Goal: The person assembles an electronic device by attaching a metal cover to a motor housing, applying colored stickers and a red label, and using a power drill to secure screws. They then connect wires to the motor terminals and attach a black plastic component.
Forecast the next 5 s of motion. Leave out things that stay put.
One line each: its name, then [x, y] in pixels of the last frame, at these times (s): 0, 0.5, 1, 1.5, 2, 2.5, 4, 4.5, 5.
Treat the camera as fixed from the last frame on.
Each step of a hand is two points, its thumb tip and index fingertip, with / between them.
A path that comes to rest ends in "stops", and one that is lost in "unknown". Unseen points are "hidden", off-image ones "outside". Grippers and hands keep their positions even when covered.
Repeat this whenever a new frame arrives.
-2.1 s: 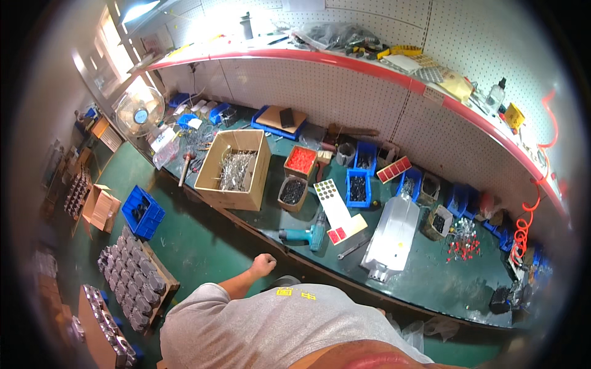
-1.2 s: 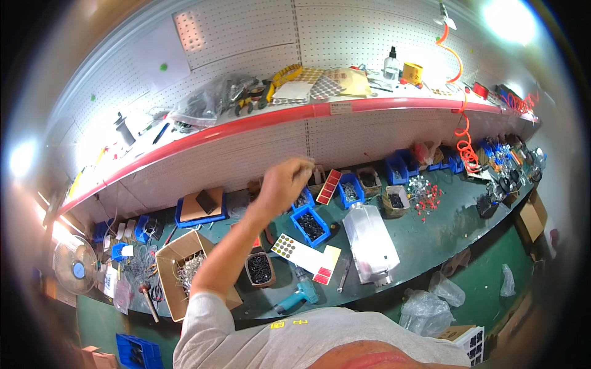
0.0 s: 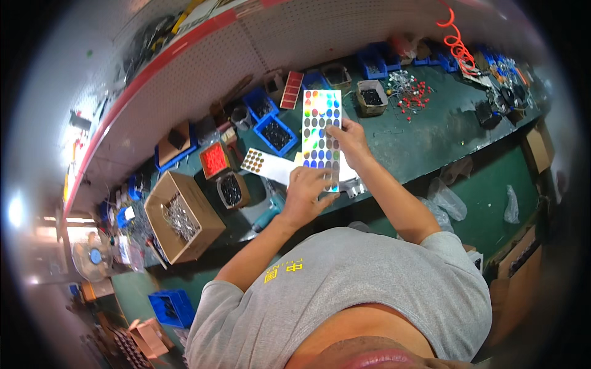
sheet of oval holographic stickers: [321, 138] [304, 179] [296, 184] [286, 188] [287, 191] [285, 189] [286, 204] [290, 212] [299, 212]
small oval holographic sticker: hidden hidden hidden hidden [275, 155] [281, 156] [303, 148] [340, 123] [339, 131]
left hand: [331, 191]/[331, 180] [288, 150]/[286, 143] [276, 156]/[279, 147] [273, 160]/[277, 156] [280, 161]/[284, 156] [284, 163]/[288, 160] [294, 178]/[301, 153] [292, 190]/[291, 171] [298, 192]/[298, 175]
right hand: [329, 127]/[327, 125] [312, 168]/[308, 168] [303, 175]/[300, 176] [293, 160]/[296, 148] [287, 159]/[288, 151] [293, 155]/[292, 155] [306, 150]/[308, 136] [344, 127]/[346, 121] [341, 132]/[343, 125]

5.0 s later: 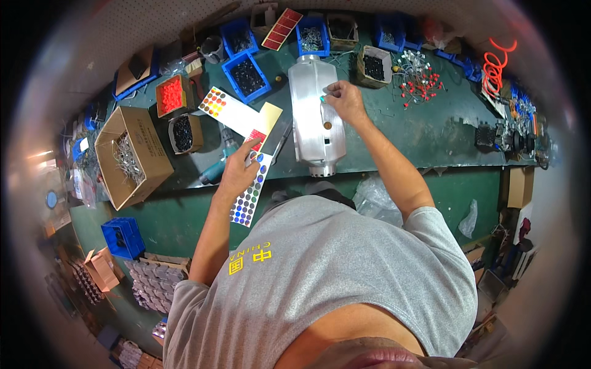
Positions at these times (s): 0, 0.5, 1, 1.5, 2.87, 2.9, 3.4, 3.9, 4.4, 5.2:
sheet of oval holographic stickers: [249, 190] [248, 193] [252, 156] [401, 117] [430, 131] stops
small oval holographic sticker: [323, 99] [322, 97] [310, 102] [341, 111] [341, 111] [341, 111] hidden hidden hidden hidden
left hand: [254, 161]/[259, 139] [252, 165]/[257, 145] [239, 120]/[245, 103] [314, 120]/[309, 104] [282, 201]/[281, 195] [280, 202]/[279, 197] [269, 193]/[266, 188] [269, 146]/[258, 135] [265, 140]/[250, 131] [260, 149]/[256, 150]
right hand: [325, 98]/[330, 90] [324, 100]/[330, 92] [312, 102]/[319, 91] [397, 135]/[396, 131] [326, 164]/[328, 162] [330, 163]/[330, 161] [330, 160]/[314, 160] [359, 182]/[347, 184] [366, 190]/[365, 192] [259, 152]/[257, 144]

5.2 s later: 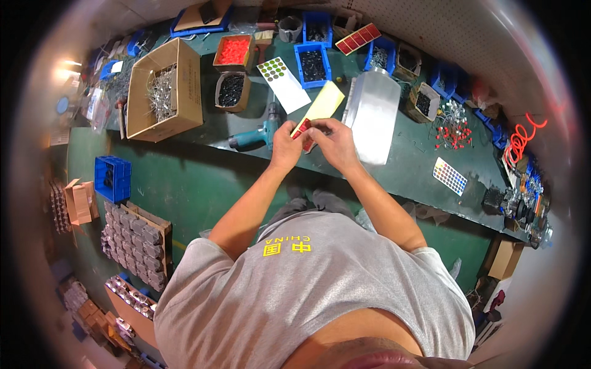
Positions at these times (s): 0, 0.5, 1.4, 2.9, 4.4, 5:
yellow label backing sheet: [319, 109] [271, 130] [337, 110] [328, 98] [321, 98] [319, 99]
red rectangular label: [301, 129] [288, 139] [339, 121] [378, 98] [382, 92] [377, 89]
left hand: [309, 132]/[303, 131] [295, 144]/[297, 135] [342, 125]/[344, 119] [368, 94]/[369, 96] [371, 89]/[369, 94] [368, 87]/[362, 88]
right hand: [314, 130]/[314, 124] [299, 140]/[298, 133] [352, 121]/[347, 118] [389, 103]/[390, 99] [391, 100]/[392, 98] [386, 93]/[388, 94]

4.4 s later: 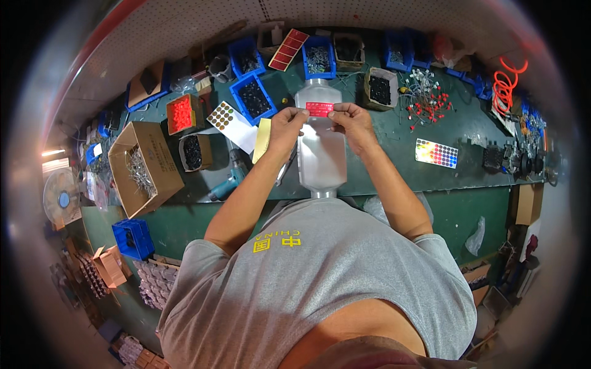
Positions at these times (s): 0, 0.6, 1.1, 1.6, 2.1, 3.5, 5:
red rectangular label: [319, 109] [319, 100] stops
left hand: [306, 112]/[307, 116] [309, 104]/[304, 107] [312, 101]/[305, 106] [313, 102]/[305, 108] [310, 100]/[304, 105] [313, 99]/[306, 108] [275, 173]/[276, 176]
right hand: [330, 113]/[333, 109] [329, 102]/[333, 102] [331, 99]/[337, 98] [331, 100]/[338, 96] [330, 99]/[339, 94] [331, 98]/[338, 95] [364, 172]/[360, 175]

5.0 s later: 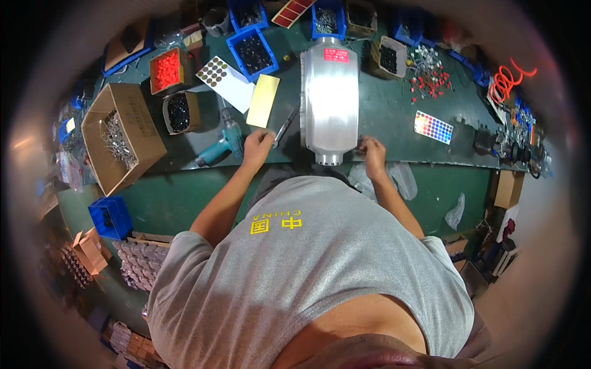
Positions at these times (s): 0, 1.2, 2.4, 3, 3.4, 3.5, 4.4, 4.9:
teal power drill: [225, 143] [225, 143] [231, 183] [325, 169] [343, 166] [344, 162] [338, 157] [342, 132]
left hand: [273, 133]/[274, 136] [250, 168]/[236, 151] [241, 195]/[238, 186] [319, 182]/[322, 169] [332, 178]/[341, 158] [335, 168]/[342, 151] [330, 172]/[335, 156] [337, 160]/[345, 140]
right hand: [366, 137]/[361, 139] [326, 158]/[320, 156] [316, 156]/[313, 151] [312, 155]/[312, 158] [311, 155]/[310, 157] [309, 155]/[308, 158] [333, 151]/[335, 142] [361, 144]/[360, 138]

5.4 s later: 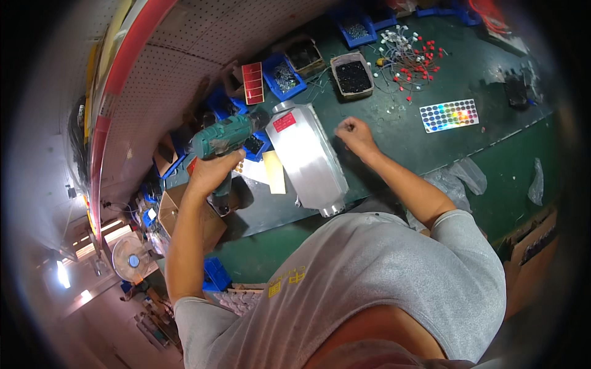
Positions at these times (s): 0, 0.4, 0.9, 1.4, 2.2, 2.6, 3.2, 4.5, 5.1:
teal power drill: [225, 137] [224, 110] [203, 155] [206, 166] [210, 146] [209, 135] [197, 159] [267, 212] [268, 218]
left hand: [242, 155]/[241, 147] [241, 137]/[238, 131] [229, 169]/[226, 164] [235, 173]/[231, 163] [233, 160]/[227, 150] [232, 149]/[232, 139] [227, 164]/[222, 154] [277, 218]/[267, 206] [277, 105]/[271, 96]
right hand: [336, 129]/[339, 130] [310, 114]/[315, 114] [276, 109]/[299, 107] [282, 107]/[302, 110] [281, 108]/[300, 110] [281, 108]/[300, 110] [279, 107]/[298, 98] [333, 192]/[334, 191] [351, 194]/[347, 197]

